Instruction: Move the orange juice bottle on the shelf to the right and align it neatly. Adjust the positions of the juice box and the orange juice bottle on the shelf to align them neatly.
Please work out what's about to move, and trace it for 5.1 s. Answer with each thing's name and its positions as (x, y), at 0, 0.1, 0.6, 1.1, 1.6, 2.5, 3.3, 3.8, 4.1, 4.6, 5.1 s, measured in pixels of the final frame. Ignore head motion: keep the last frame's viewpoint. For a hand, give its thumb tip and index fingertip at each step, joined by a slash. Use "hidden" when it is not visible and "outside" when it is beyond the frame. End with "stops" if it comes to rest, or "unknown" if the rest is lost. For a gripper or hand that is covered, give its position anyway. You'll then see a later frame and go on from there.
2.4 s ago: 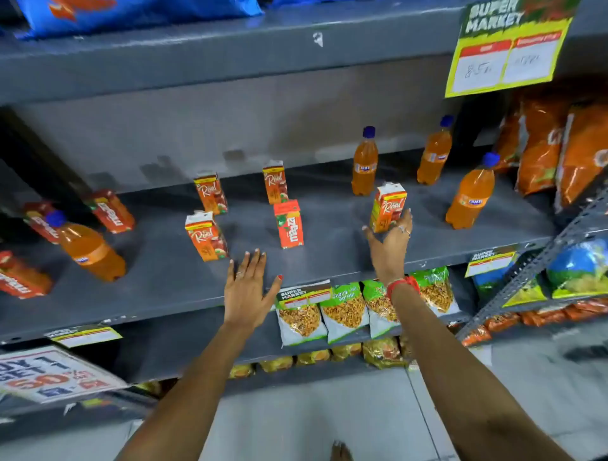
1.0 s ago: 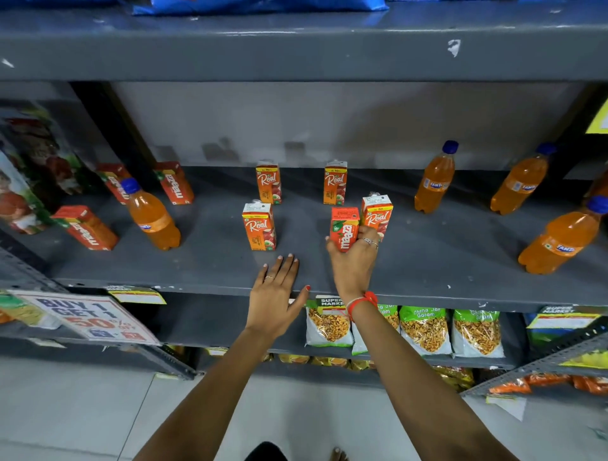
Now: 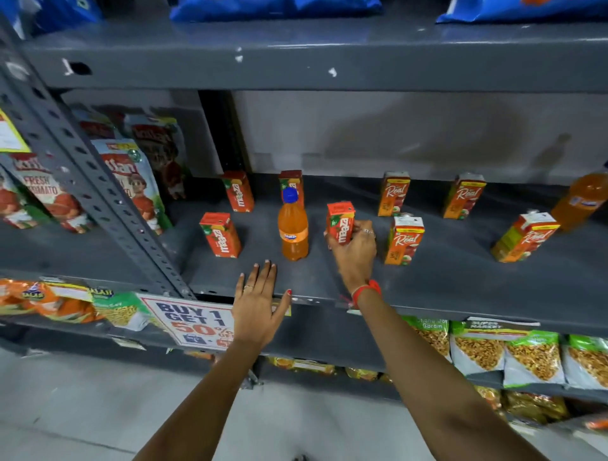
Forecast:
Real juice carton with white top: (525, 238) (525, 238) (525, 238) (525, 238) (525, 238) (525, 238) (515, 241) (491, 247) stops
red Maaza juice box: (340, 222) (339, 220) (338, 222) (338, 222) (338, 222) (338, 222) (338, 222) (338, 222) (338, 222) (338, 222) (320, 225)
orange Fanta bottle with blue cap: (293, 226) (293, 226) (294, 224) (352, 256) (526, 252) outside (606, 251) stops
left hand: (288, 285)/(274, 269) (289, 286)/(274, 269) (287, 290)/(273, 270) (294, 288)/(275, 267) (433, 306)/(406, 281) (446, 300)/(417, 279) (444, 300)/(415, 278) (449, 302)/(418, 275) (405, 310)/(380, 285) (275, 289)/(256, 271) (266, 290)/(257, 269)
right hand: (325, 233)/(347, 227) (323, 231)/(346, 224) (279, 244)/(304, 221) (335, 273)/(355, 253) (514, 269)/(538, 263) outside (508, 256)/(511, 235) (487, 268)/(488, 240) (488, 305)/(494, 279) (337, 247)/(358, 219) (313, 234)/(325, 213)

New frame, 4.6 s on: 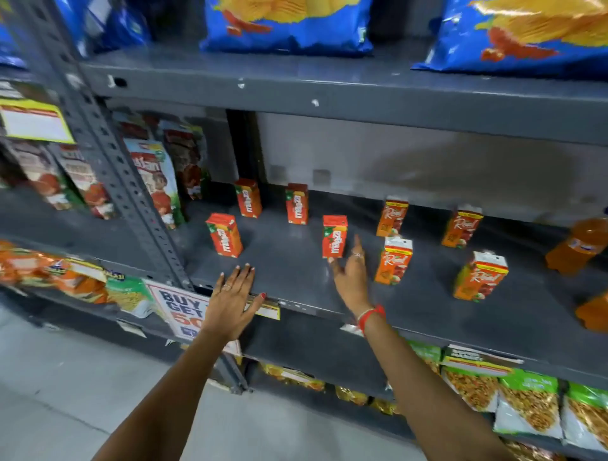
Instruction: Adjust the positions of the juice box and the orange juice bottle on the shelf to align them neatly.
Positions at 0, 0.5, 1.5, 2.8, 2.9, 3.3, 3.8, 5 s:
red Maaza juice box: (334, 237) (317, 237) (285, 242) (278, 242) stops
orange Fanta bottle with blue cap: (595, 313) (595, 313) (595, 313) (595, 313) (595, 313) (595, 313) (595, 313) outside
left hand: (264, 290)/(251, 272) (256, 290)/(253, 271) (263, 238)/(282, 240) (460, 268)/(466, 265) (462, 270)/(470, 266) (462, 271)/(463, 270) (549, 301)/(541, 284) outside/(592, 294)
right hand: (329, 259)/(352, 236) (308, 244)/(323, 226) (296, 247)/(296, 237) (500, 275)/(485, 268) (498, 279)/(485, 270) (503, 282)/(490, 270) outside outside

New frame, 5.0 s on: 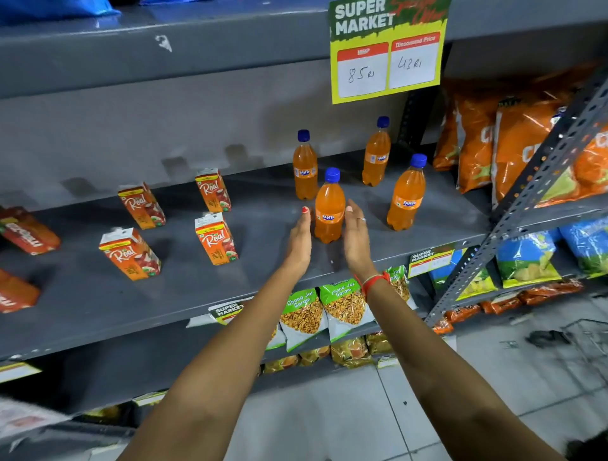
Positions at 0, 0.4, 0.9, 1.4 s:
left hand: (307, 209)/(312, 210) (213, 265)/(215, 258) (188, 241)/(208, 231) (187, 241)/(206, 234)
right hand: (347, 208)/(345, 202) (281, 255)/(275, 245) (222, 238)/(229, 226) (222, 237)/(228, 226)

